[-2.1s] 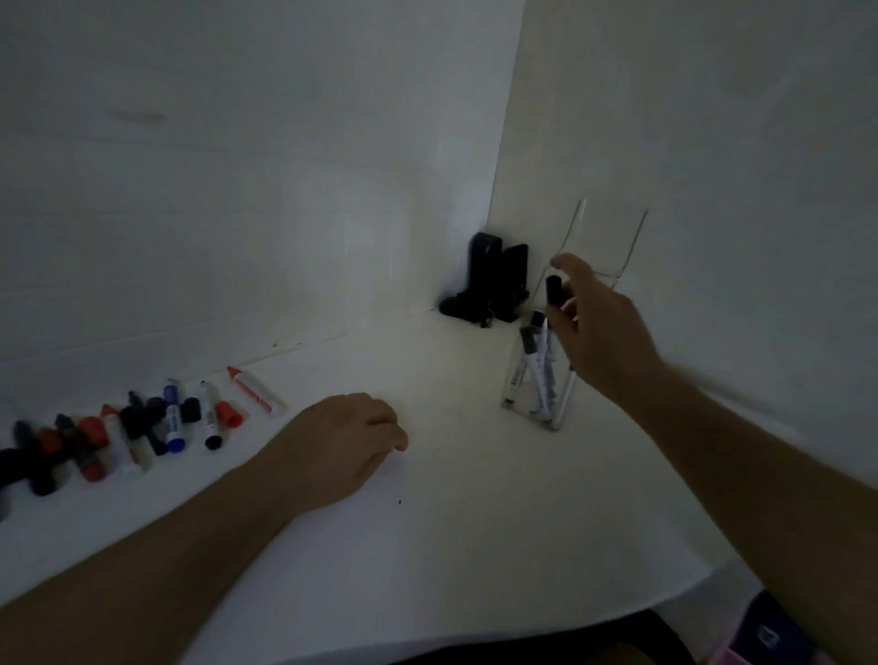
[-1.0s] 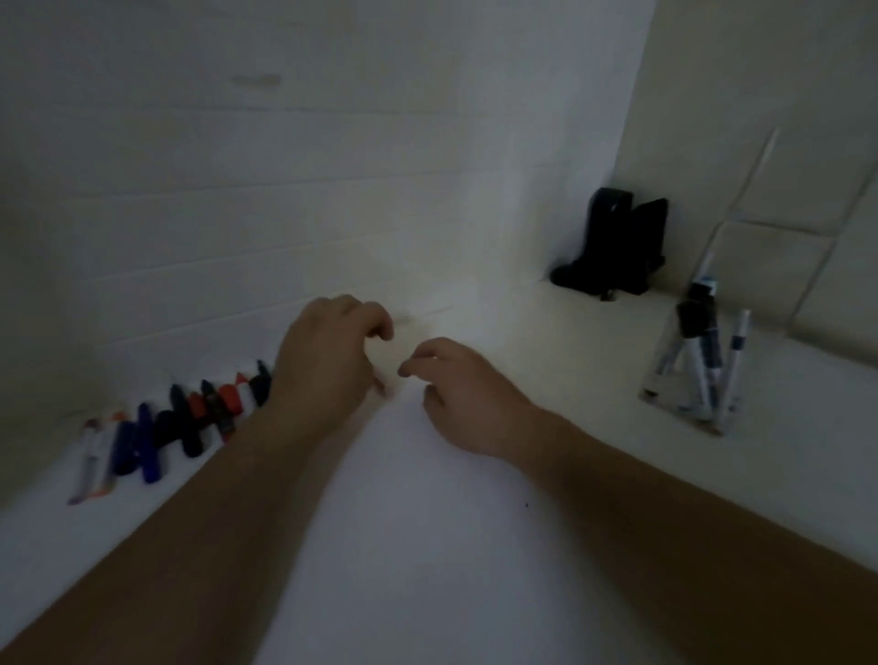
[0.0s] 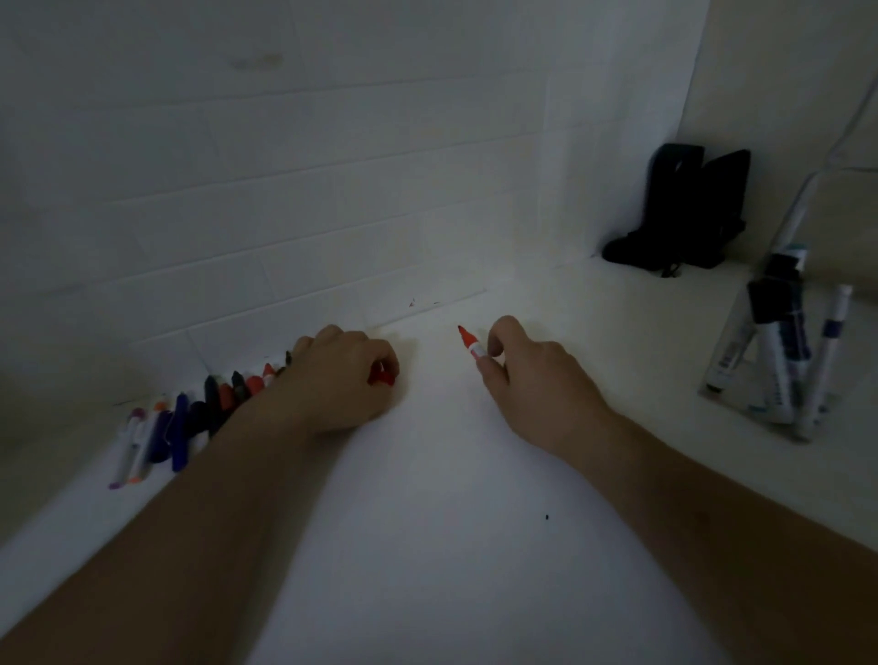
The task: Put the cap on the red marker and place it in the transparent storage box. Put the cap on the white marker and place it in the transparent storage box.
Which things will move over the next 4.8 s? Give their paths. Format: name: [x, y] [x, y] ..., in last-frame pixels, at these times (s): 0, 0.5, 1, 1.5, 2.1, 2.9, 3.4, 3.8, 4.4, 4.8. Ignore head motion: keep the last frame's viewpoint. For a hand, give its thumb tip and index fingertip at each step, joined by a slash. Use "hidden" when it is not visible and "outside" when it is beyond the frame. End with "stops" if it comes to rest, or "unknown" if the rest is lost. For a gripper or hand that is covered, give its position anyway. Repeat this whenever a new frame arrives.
transparent storage box: [803, 308] [803, 308] [803, 308] [803, 308] [803, 308] [803, 308] [803, 308] [826, 301] [619, 269] [677, 261]
red marker with white barrel: [483, 357] [495, 336] [481, 361] [489, 366] [487, 366] [715, 247] [819, 279] [808, 330] [613, 319] [664, 317]
red marker cap: [383, 373] [425, 346] [434, 360] [455, 365] [461, 366] [693, 198] [811, 234] [807, 293] [608, 284] [662, 278]
left hand: [388, 380]/[397, 370] [424, 355]/[427, 339] [440, 370]/[445, 354] [457, 366]/[469, 357] [452, 368]/[459, 372] [500, 404]/[531, 373] [514, 428]/[551, 410] [513, 428]/[552, 412] [508, 422]/[536, 419] [504, 420]/[530, 421]
right hand: [478, 347]/[499, 353] [493, 342]/[491, 345] [473, 359]/[471, 359] [474, 361]/[483, 374] [470, 364]/[473, 365] [675, 228]/[692, 209] [813, 258]/[824, 232] [793, 311]/[818, 285] [595, 301]/[612, 263] [644, 300]/[667, 259]

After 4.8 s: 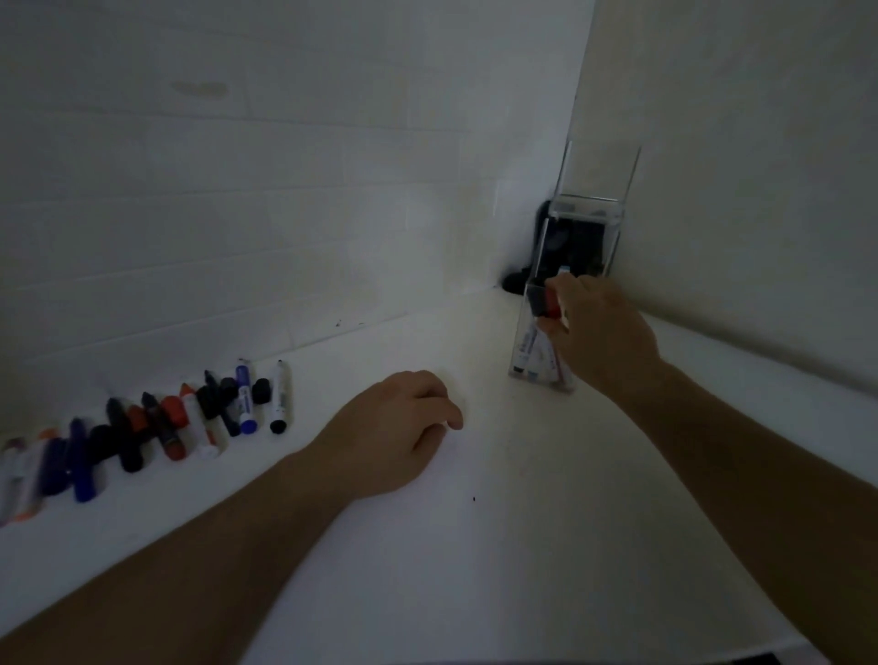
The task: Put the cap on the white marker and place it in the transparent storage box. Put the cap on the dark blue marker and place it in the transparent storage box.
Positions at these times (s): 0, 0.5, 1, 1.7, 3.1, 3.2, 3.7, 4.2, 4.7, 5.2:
red marker cap: [551, 303] [535, 293] stops
white marker with black tip: [280, 398] [280, 398] [357, 378] [412, 348] [383, 392] [384, 393] [414, 360] [570, 266] [561, 333] [557, 337]
black marker cap: [262, 391] [262, 391] [282, 378] [312, 358] [354, 390] [354, 390] [385, 360] [567, 236] [557, 300] [550, 301]
blue and white marker: [246, 398] [246, 398] [246, 398] [246, 398] [246, 398] [246, 398] [246, 398] [246, 398] [246, 398] [271, 387]
left hand: [435, 420]/[457, 421] [237, 335]/[283, 329] [263, 373]/[279, 360] [321, 371]/[327, 341] [350, 391]/[351, 398] [348, 392]/[351, 399] [365, 391]/[380, 357] [391, 431]/[410, 429] [385, 432]/[403, 431] [266, 376]/[316, 367]
right hand: [540, 320]/[554, 289] [342, 401]/[334, 376] [332, 407]/[368, 416] [411, 362]/[414, 341] [391, 388]/[381, 394] [391, 389]/[383, 397] [403, 360]/[406, 363] [572, 255]/[577, 268] [576, 292]/[562, 279] [390, 385]/[376, 366]

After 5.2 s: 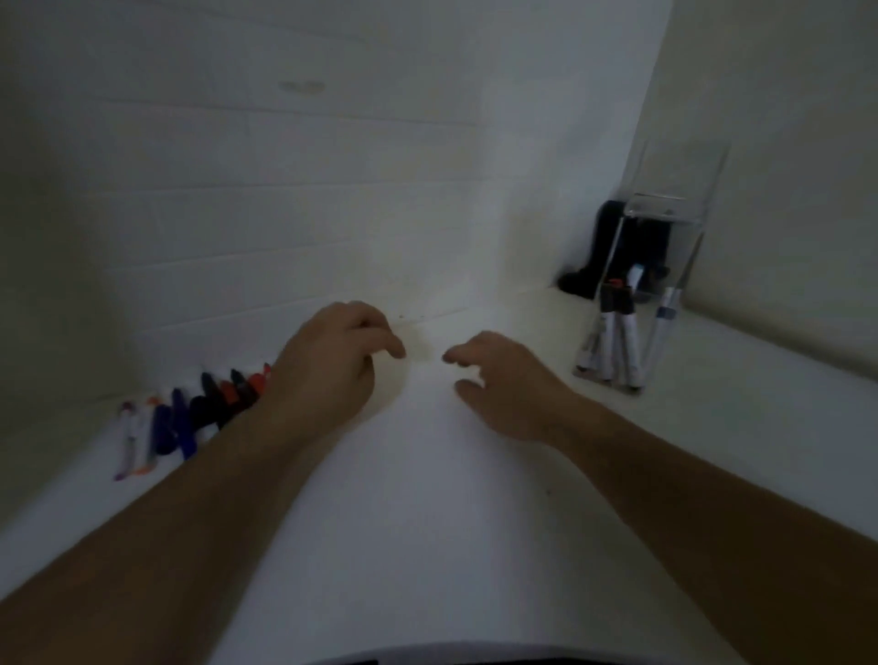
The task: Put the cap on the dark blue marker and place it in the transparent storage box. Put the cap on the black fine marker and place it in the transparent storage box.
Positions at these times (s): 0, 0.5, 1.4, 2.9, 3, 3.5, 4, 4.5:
blue and white marker: [358, 366] [373, 364] [468, 340] [451, 380] [453, 378] [654, 258] [648, 267] [626, 317]
dark blue marker cap: hidden hidden [390, 342] [426, 380] [424, 378] [658, 210] [645, 234] [623, 276]
left hand: [347, 360]/[394, 354] [309, 367]/[315, 344] [393, 345]/[401, 341] [435, 384]/[429, 390] [437, 382]/[438, 376] [477, 423]/[494, 402] [474, 428]/[492, 417] [464, 427]/[483, 421]
right hand: [460, 376]/[445, 357] [367, 377]/[382, 380] [487, 355]/[473, 344] [452, 381]/[443, 371] [459, 378]/[451, 366] [656, 243]/[656, 254] [647, 262]/[654, 207] [651, 299]/[628, 251]

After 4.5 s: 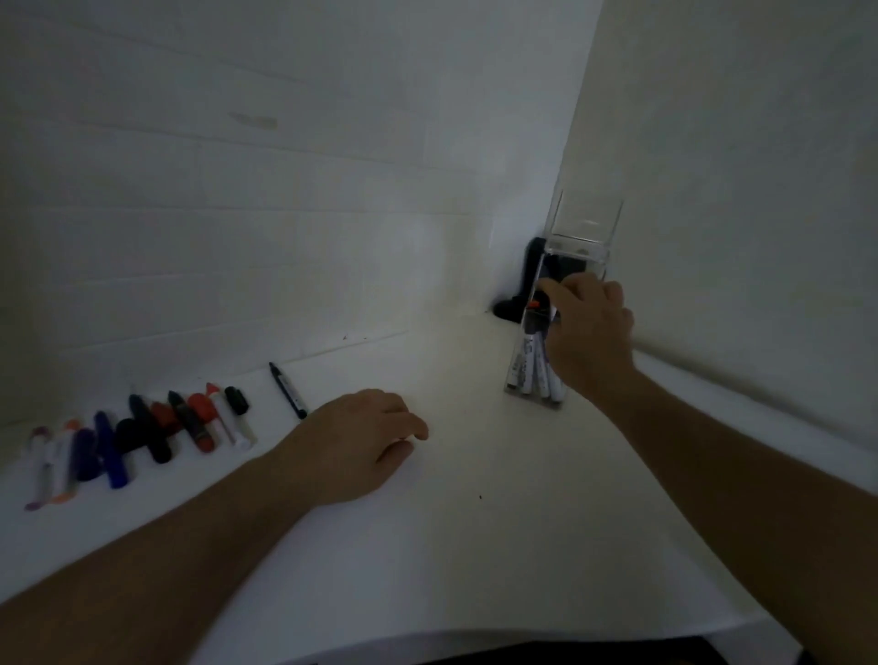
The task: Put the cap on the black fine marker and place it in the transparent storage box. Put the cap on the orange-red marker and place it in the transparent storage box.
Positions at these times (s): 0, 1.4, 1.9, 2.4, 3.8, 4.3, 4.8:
dark blue marker cap: [543, 304] [544, 324] [544, 324] [544, 324] [544, 324] [544, 324] hidden
black fine marker: [288, 391] [398, 377] [384, 382] [378, 390] [405, 382] [578, 302] [558, 354]
slim black marker cap: [236, 400] [291, 380] [318, 375] [349, 389] [382, 386] [579, 264] [559, 319]
left hand: [405, 441]/[423, 434] [304, 385]/[307, 379] [323, 386]/[334, 375] [359, 395]/[363, 384] [373, 396]/[389, 373] [398, 432]/[419, 422] [401, 437]/[420, 438]
right hand: [566, 324]/[547, 284] [404, 385]/[394, 370] [395, 385]/[384, 385] [383, 389]/[376, 390] [404, 388]/[397, 381] [575, 284]/[580, 239] [579, 320]/[556, 304]

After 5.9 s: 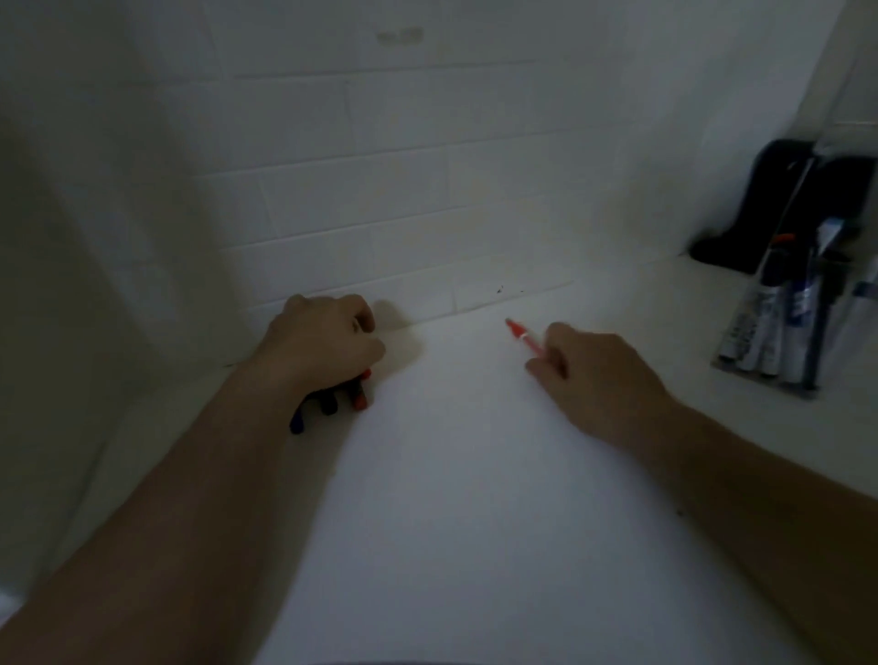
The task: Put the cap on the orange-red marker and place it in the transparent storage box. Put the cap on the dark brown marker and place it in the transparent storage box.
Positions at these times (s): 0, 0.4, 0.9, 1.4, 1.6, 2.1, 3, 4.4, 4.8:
orange-red marker with white barrel: [536, 347] [555, 327] [553, 323] [543, 343] [540, 345] [537, 350] [543, 329] [820, 321] [820, 321]
orange-red marker cap: [364, 353] [366, 350] [470, 332] [461, 345] [463, 346] [482, 347] [513, 316] [828, 277] [828, 277]
dark brown marker: [355, 394] [355, 394] [355, 394] [355, 394] [355, 394] [355, 394] [355, 394] hidden [350, 371]
left hand: [369, 346]/[377, 337] [384, 353]/[390, 340] [473, 346]/[489, 310] [460, 347]/[468, 310] [462, 352]/[474, 320] [482, 351]/[494, 336] [508, 330]/[506, 295] [390, 317]/[446, 310] [315, 293]/[365, 290]
right hand: [525, 354]/[552, 356] [550, 330]/[571, 333] [563, 336]/[543, 314] [527, 344]/[524, 334] [523, 346]/[519, 335] [526, 352]/[522, 340] [535, 331]/[523, 307] [514, 366]/[491, 346] [354, 392]/[359, 393]

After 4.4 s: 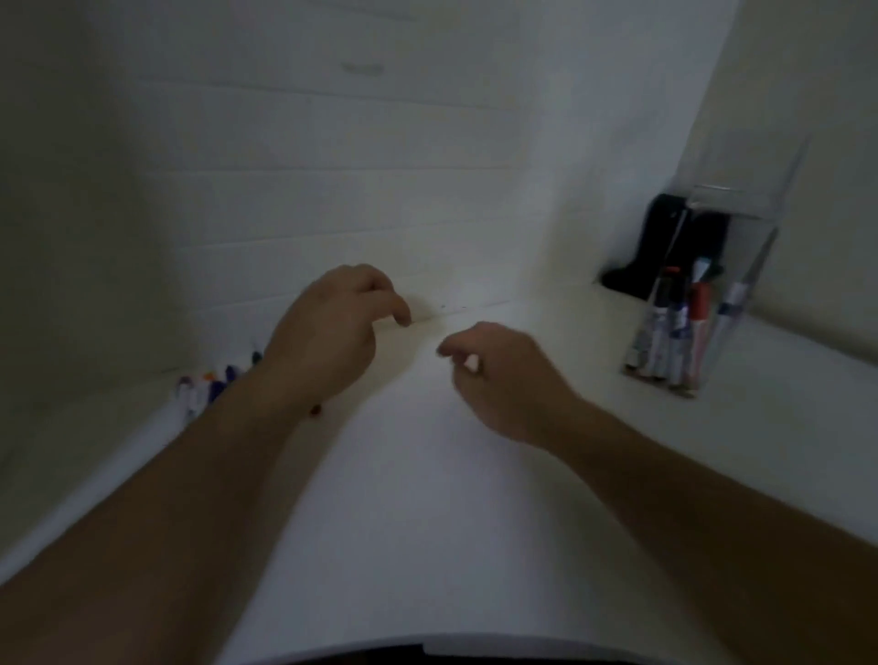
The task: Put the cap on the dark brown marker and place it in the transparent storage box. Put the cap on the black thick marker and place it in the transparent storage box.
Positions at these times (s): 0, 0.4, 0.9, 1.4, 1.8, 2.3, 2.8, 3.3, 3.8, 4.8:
dark brown marker: hidden [305, 373] [474, 365] [478, 366] [487, 348] [470, 354] [471, 360] [476, 361] [504, 326] [699, 295]
red-brown marker cap: [283, 373] [283, 373] [311, 359] [338, 345] [364, 347] [404, 346] [429, 359] [445, 360] [478, 322] [696, 269]
left hand: [347, 322]/[400, 317] [269, 297]/[321, 296] [291, 370]/[320, 358] [349, 361]/[364, 348] [368, 356]/[374, 351] [399, 362]/[417, 347] [435, 360]/[449, 351] [439, 359]/[433, 370] [440, 373]/[459, 305] [485, 408]/[517, 398]
right hand: [461, 369]/[441, 351] [308, 394]/[310, 397] [469, 379]/[501, 388] [469, 380]/[503, 385] [479, 352]/[485, 335] [467, 351]/[455, 346] [462, 362]/[455, 355] [457, 361]/[457, 361] [495, 322]/[486, 323] [717, 280]/[704, 253]

